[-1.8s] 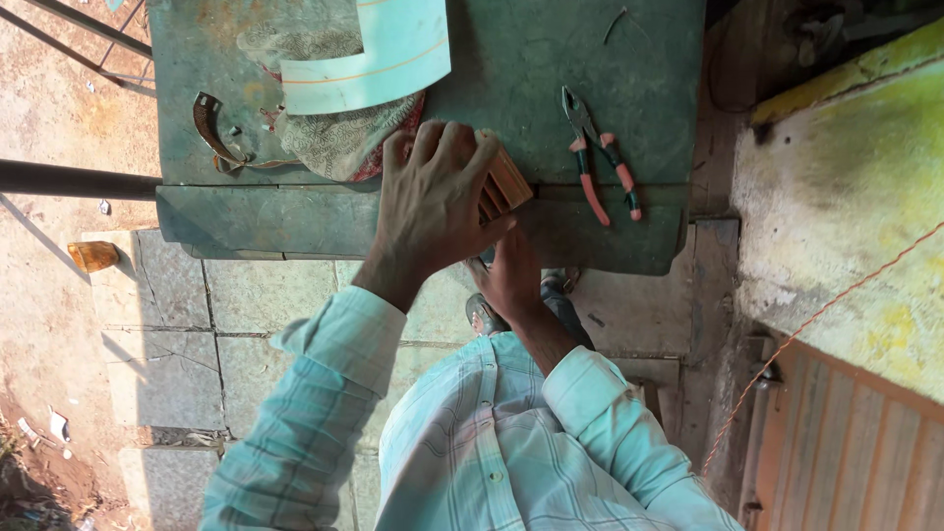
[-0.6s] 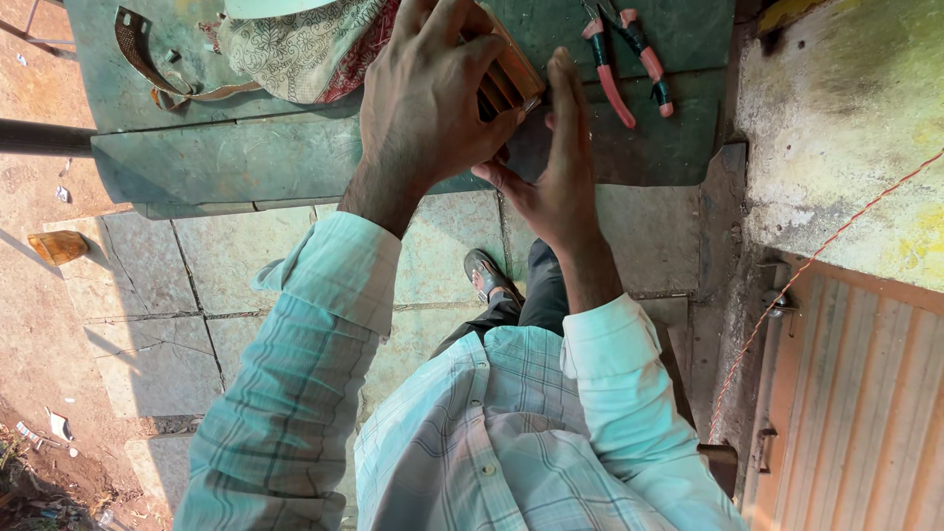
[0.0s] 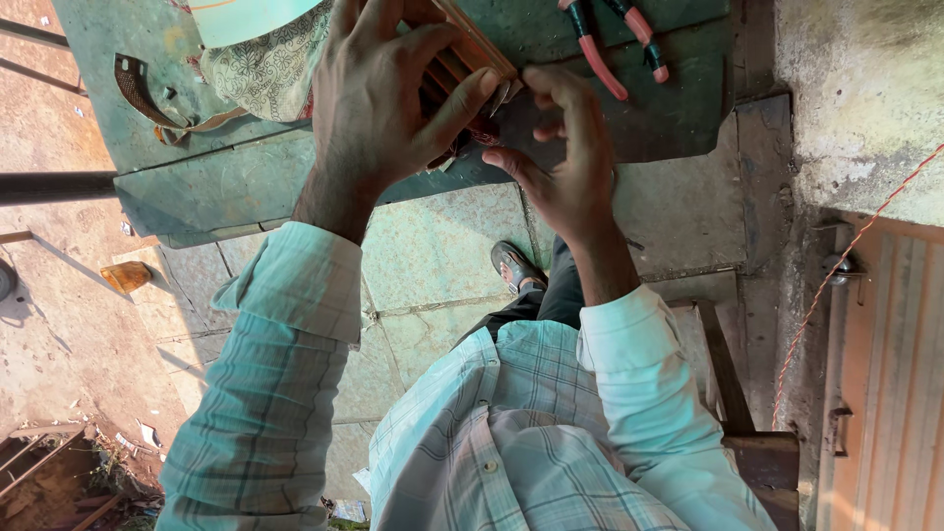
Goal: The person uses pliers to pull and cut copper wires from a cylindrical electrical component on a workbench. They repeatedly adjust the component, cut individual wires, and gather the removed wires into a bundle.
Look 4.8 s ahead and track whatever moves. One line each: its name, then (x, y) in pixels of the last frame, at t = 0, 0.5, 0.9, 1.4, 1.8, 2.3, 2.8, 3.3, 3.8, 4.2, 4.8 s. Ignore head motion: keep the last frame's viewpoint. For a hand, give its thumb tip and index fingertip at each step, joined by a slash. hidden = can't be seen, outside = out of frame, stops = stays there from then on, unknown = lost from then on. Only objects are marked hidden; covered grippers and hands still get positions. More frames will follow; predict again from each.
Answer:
small finned motor stator: (450, 81) (455, 83) (455, 87) (452, 76) (464, 68) (461, 78) (464, 76) (457, 87) (417, 111) (425, 103) (418, 102)
left hand: (490, 85)/(446, 44) (488, 81)/(451, 45) (485, 85)/(453, 52) (494, 64)/(448, 31) (497, 68)/(463, 26) (480, 98)/(461, 41) (462, 102)/(460, 51) (455, 105)/(454, 49) (429, 57)/(431, 29) (414, 20)/(425, 14) (393, 82)/outside
right hand: (484, 158)/(535, 83) (475, 152)/(496, 107) (483, 151)/(489, 122) (479, 131)/(483, 119) (455, 142)/(491, 146) (462, 133)/(473, 135) (494, 126)/(501, 163) (483, 141)/(485, 166) (446, 111)/(448, 16) (443, 92)/(418, 20) (423, 83)/(428, 43)

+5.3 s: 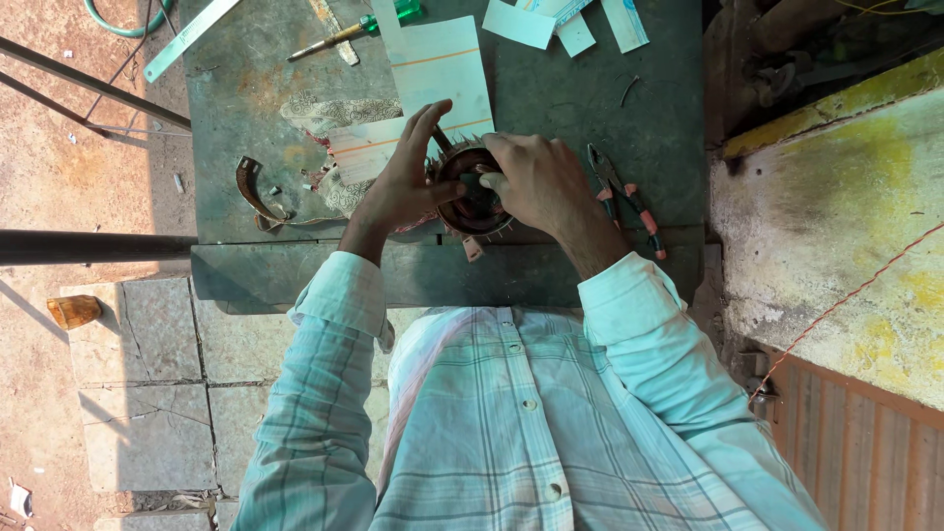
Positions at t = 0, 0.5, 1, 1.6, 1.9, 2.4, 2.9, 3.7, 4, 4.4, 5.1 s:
small finned motor stator: (472, 192) (490, 207) (515, 208) (517, 193) (519, 201) (518, 196) (499, 208) (508, 236) stops
bundle of copper wires: hidden hidden hidden hidden hidden (574, 316) (703, 295) (561, 235) (605, 211) (730, 185) (730, 187)
left hand: (463, 191)/(448, 103) (510, 214)/(500, 186) (565, 215)/(566, 177) (556, 210)/(554, 188) (554, 218)/(576, 195) (558, 191)/(570, 172) (541, 196)/(550, 168) (514, 238)/(530, 265) (523, 204)/(544, 245) (674, 188)/(681, 226) (714, 208)/(682, 237)
right hand: (481, 182)/(488, 150) (510, 245)/(523, 193) (519, 271)/(540, 235) (511, 235)/(526, 241) (506, 242)/(521, 243) (578, 320)/(602, 338) (739, 323)/(740, 339) (605, 288)/(585, 256) (705, 212)/(672, 233) (771, 210)/(739, 217) (937, 128)/outside

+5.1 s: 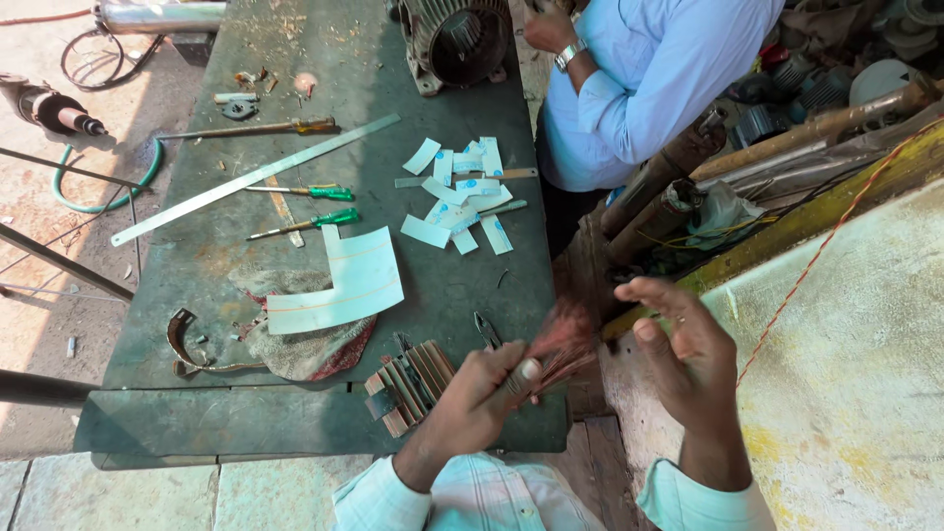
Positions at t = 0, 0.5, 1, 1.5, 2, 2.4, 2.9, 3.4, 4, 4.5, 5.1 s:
bundle of copper wires: (549, 354) (565, 387) (570, 388) (568, 393) (516, 345) (548, 375) (542, 376) (546, 400) (561, 365) (587, 373) (572, 441)
left hand: (537, 365)/(529, 388) (553, 404)/(533, 420) (559, 405)/(544, 402) (552, 407)/(537, 408) (507, 367)/(504, 375) (533, 390)/(531, 375) (517, 397)/(527, 373) (532, 422)/(544, 406) (550, 388)/(547, 362) (555, 386)/(556, 380) (552, 451)/(568, 436)
right hand: (636, 327)/(634, 289) (589, 366)/(587, 357) (595, 363)/(596, 363) (599, 370)/(603, 371) (584, 376)/(588, 370) (573, 392)/(584, 392) (566, 392)/(572, 392) (555, 382)/(563, 393) (601, 420)/(603, 404) (601, 399)/(599, 386) (585, 387)/(590, 389)

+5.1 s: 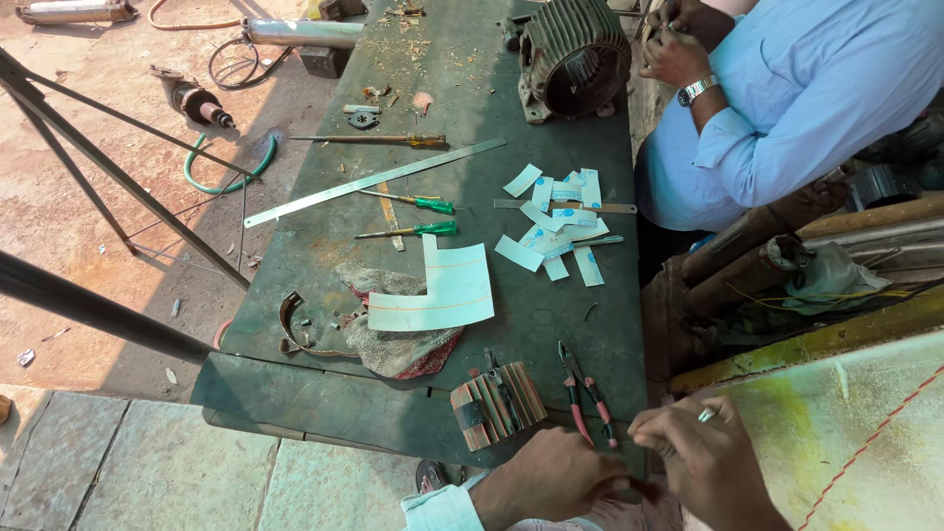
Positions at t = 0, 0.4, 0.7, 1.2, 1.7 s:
bundle of copper wires: (627, 485) (617, 419) (613, 419) (620, 400) (647, 486)
left hand: (605, 491)/(622, 480) (607, 425)/(609, 422) (607, 406)/(609, 410) (611, 409)/(614, 398) (627, 491)/(623, 475)
right hand: (648, 433)/(654, 435) (683, 422)/(682, 405) (624, 441)/(635, 411) (623, 421)/(624, 410) (627, 458)/(635, 452)

